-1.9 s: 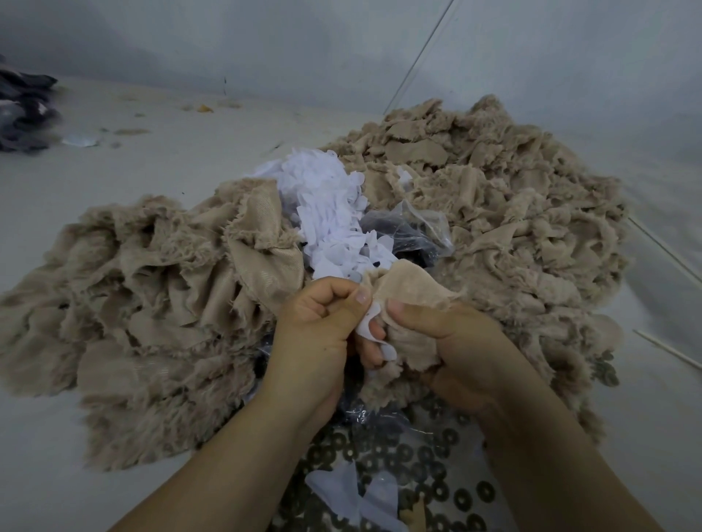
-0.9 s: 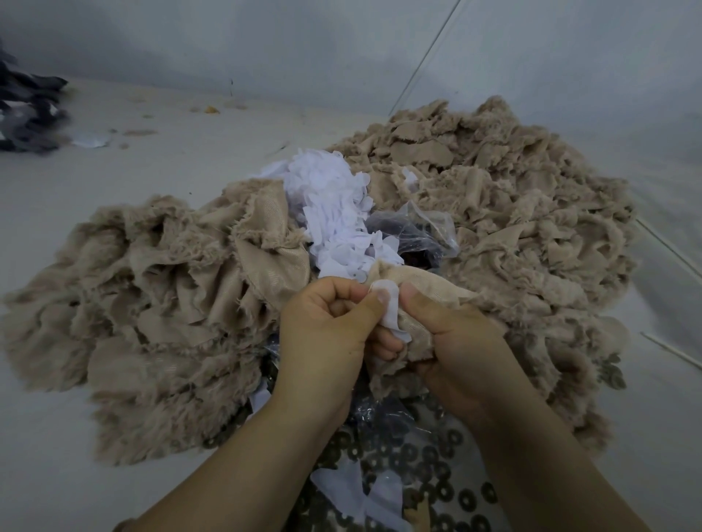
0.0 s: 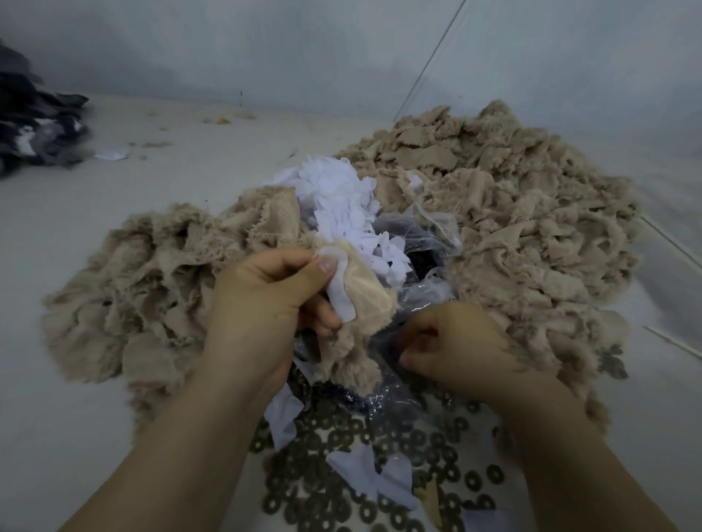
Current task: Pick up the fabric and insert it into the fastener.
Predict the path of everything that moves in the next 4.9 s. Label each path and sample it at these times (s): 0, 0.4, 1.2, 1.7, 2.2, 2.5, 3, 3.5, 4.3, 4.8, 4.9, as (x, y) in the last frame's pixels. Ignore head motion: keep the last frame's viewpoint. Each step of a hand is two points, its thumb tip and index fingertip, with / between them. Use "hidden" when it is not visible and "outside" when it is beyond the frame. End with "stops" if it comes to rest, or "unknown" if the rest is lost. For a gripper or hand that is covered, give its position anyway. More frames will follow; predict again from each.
beige plush fabric piece: (356, 316) (358, 315) (378, 326) (405, 320) (409, 316) (412, 319) (408, 320) (408, 330) (404, 328) stops
white fabric patch with hole: (338, 283) (340, 282) (361, 296) (390, 311) (401, 317) (404, 320) (400, 322) (402, 322) (393, 311) (399, 318) (399, 315)
left hand: (329, 260)/(342, 265) (327, 260)/(337, 263) (352, 275)/(361, 281) (384, 288)/(389, 293) (400, 293)/(402, 298) (406, 293)/(400, 295) (397, 290)/(392, 300) (394, 293)/(399, 304) (390, 288)/(376, 260) (383, 291)/(398, 305) (381, 292)/(397, 302)
right hand: (399, 360)/(393, 350) (405, 313)/(385, 299) (422, 329)/(406, 318) (415, 295)/(391, 291) (403, 296)/(383, 304) (408, 303)/(395, 309) (418, 264)/(394, 302) (405, 284)/(399, 311) (412, 279)/(393, 292) stops

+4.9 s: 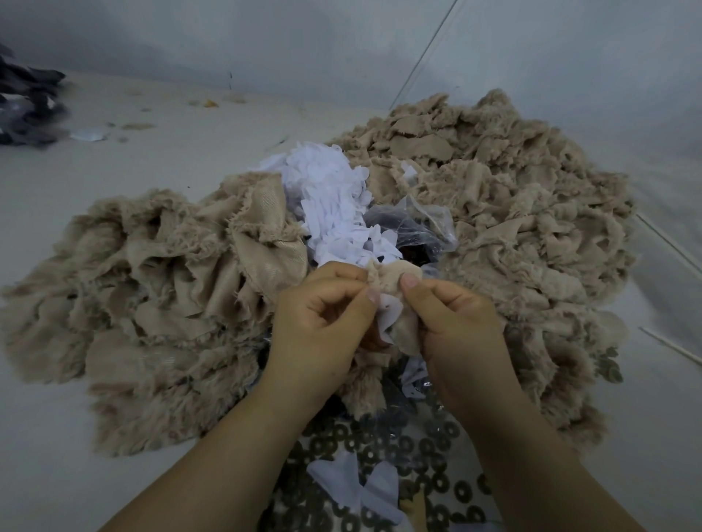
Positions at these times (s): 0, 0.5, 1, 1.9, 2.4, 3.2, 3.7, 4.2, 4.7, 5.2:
beige plush fabric piece: (395, 324) (393, 330) (394, 331) (392, 328) (391, 327) (392, 326) (392, 327) (393, 328) (382, 338) (375, 348)
left hand: (370, 290)/(387, 301) (381, 295)/(371, 294) (374, 296)/(374, 296) (373, 292)/(383, 291) (378, 293)/(382, 297) (377, 297)/(382, 297) (380, 294)/(387, 297) (381, 289)/(384, 299) (379, 294)/(378, 300) (376, 299)/(377, 303)
right hand: (403, 276)/(385, 294) (393, 287)/(378, 291) (395, 288)/(379, 286) (390, 285)/(379, 283) (384, 290)/(375, 298) (392, 286)/(387, 309) (389, 286)/(382, 297) (391, 284)/(387, 301) (370, 299)/(376, 301) (387, 290)/(380, 307)

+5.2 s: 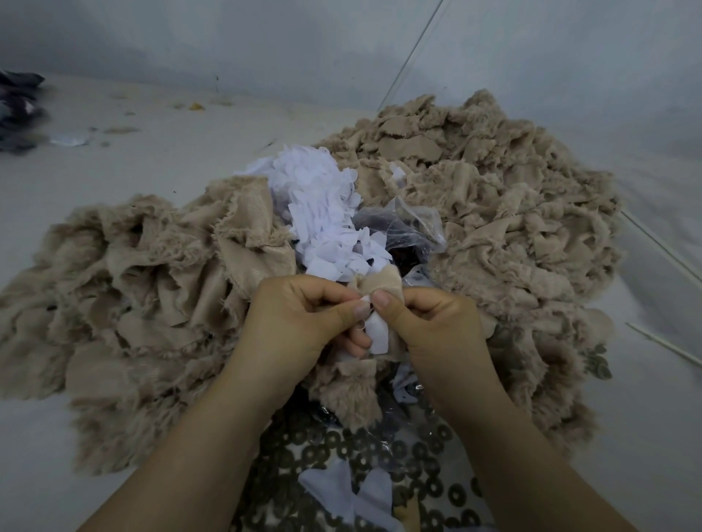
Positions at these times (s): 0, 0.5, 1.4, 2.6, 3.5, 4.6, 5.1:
beige plush fabric piece: (365, 353) (373, 359) (399, 422) (407, 413) (407, 421) (396, 425) (400, 401)
white fabric patch with hole: (376, 329) (377, 327) (403, 359) (393, 361) (397, 371) (392, 375) (393, 329)
left hand: (365, 304)/(366, 307) (364, 291)/(365, 312) (373, 314)/(401, 305) (358, 323)/(382, 314) (373, 326)/(387, 316) (369, 330)/(371, 328) (359, 294)/(359, 306)
right hand: (377, 293)/(369, 312) (385, 287)/(376, 308) (397, 304)/(403, 282) (463, 425)/(456, 431) (393, 312)/(381, 305) (384, 335)/(383, 314) (370, 329)/(378, 285)

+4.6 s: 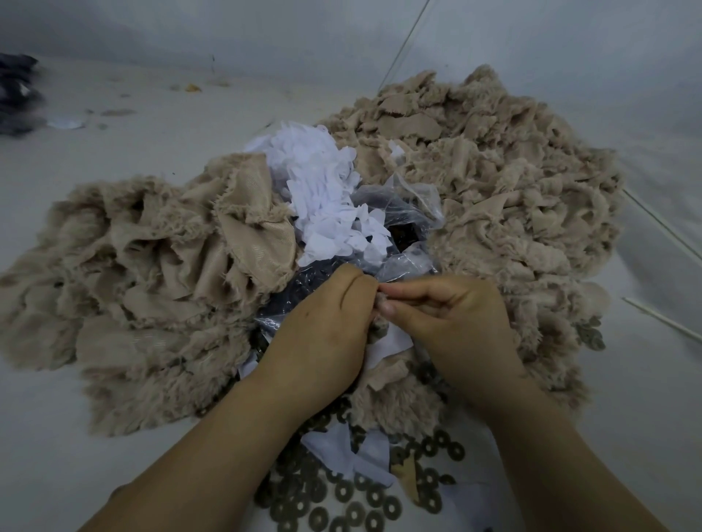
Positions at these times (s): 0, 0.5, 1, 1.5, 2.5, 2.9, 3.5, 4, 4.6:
beige plush fabric piece: (391, 378) (394, 352) (320, 248) (228, 213) (232, 194) stops
white fabric patch with hole: (389, 342) (390, 297) (330, 206) (293, 216) (227, 234) stops
dark metal washer: hidden hidden (312, 178) hidden hidden (230, 228) stops
white fabric scrap: hidden hidden hidden hidden (367, 246) (360, 236) (374, 264) (232, 429) (232, 429)
left hand: (367, 301)/(370, 300) (357, 265)/(358, 278) (310, 208)/(326, 199) (247, 265)/(242, 257) (305, 238)/(303, 242) (352, 240)/(355, 250) (345, 270)/(356, 268) (318, 309)/(336, 319) (307, 245)/(318, 250)
right hand: (383, 306)/(382, 286) (368, 299)/(376, 257) (347, 317)/(343, 270) (396, 274)/(386, 257) (380, 250)/(373, 246) (352, 258)/(328, 251) (393, 265)/(391, 257) (340, 260)/(339, 236) (381, 251)/(378, 248)

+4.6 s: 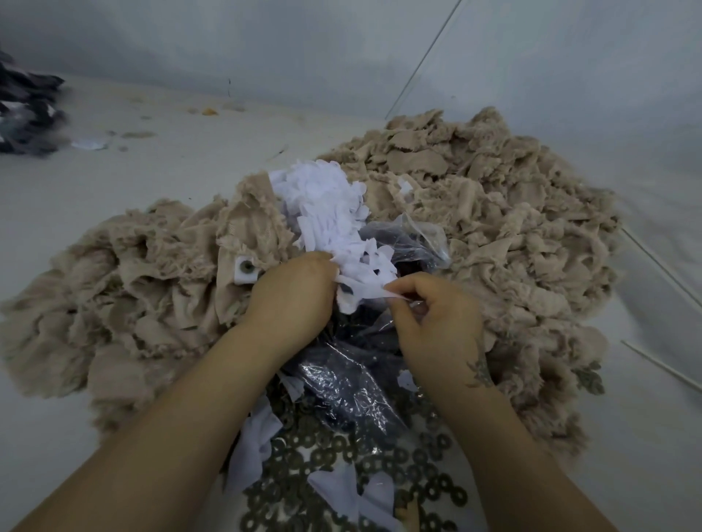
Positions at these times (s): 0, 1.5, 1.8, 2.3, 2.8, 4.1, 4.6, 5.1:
white fabric scrap: (367, 289) (436, 432) (436, 432) (425, 437) outside stops
white fabric strip: hidden (393, 314) (390, 293) (377, 313) (387, 316) (390, 271) (372, 312) hidden
beige plush fabric piece: hidden hidden hidden hidden (538, 418) (501, 397) (526, 419) (467, 324)
left hand: (318, 281)/(328, 285) (346, 290)/(362, 288) (389, 303)/(384, 292) (358, 295)/(372, 299) (373, 294)/(379, 304) (384, 313)/(391, 306) (508, 404)/(493, 401) (426, 266)/(424, 285)
right hand: (390, 292)/(387, 289) (420, 307)/(406, 307) (407, 288)/(400, 293) (430, 437)/(428, 440) (371, 368)/(377, 325) (481, 331)/(482, 339) (512, 350)/(497, 334) (511, 298)/(500, 336)

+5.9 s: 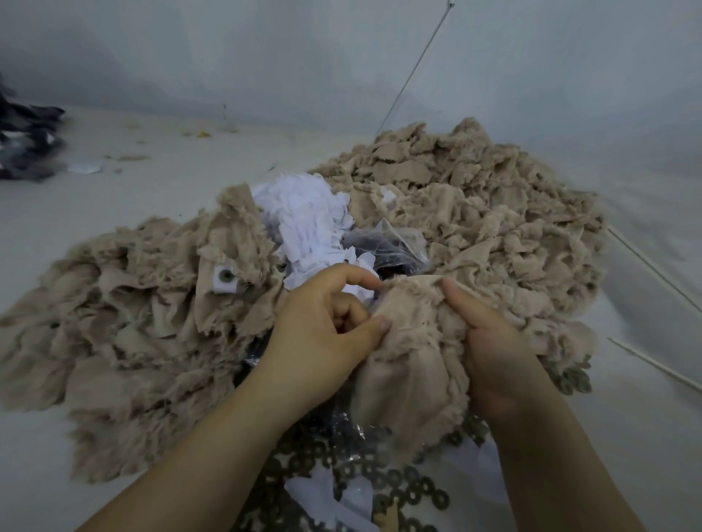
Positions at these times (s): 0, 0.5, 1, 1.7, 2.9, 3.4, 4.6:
beige plush fabric piece: (415, 360) (390, 345) (388, 347) (392, 352) (380, 357) (385, 369) (391, 375)
left hand: (389, 318)/(383, 288) (334, 305)/(347, 308) (362, 299)/(355, 322) (376, 312)/(377, 326) (360, 293)/(350, 329) (365, 307)/(356, 340) (386, 335)/(365, 372)
right hand: (435, 284)/(388, 300) (420, 309)/(379, 302) (404, 328)/(369, 311) (396, 305)/(362, 308) (378, 306)/(354, 305) (390, 308)/(365, 329) (393, 314)/(363, 323)

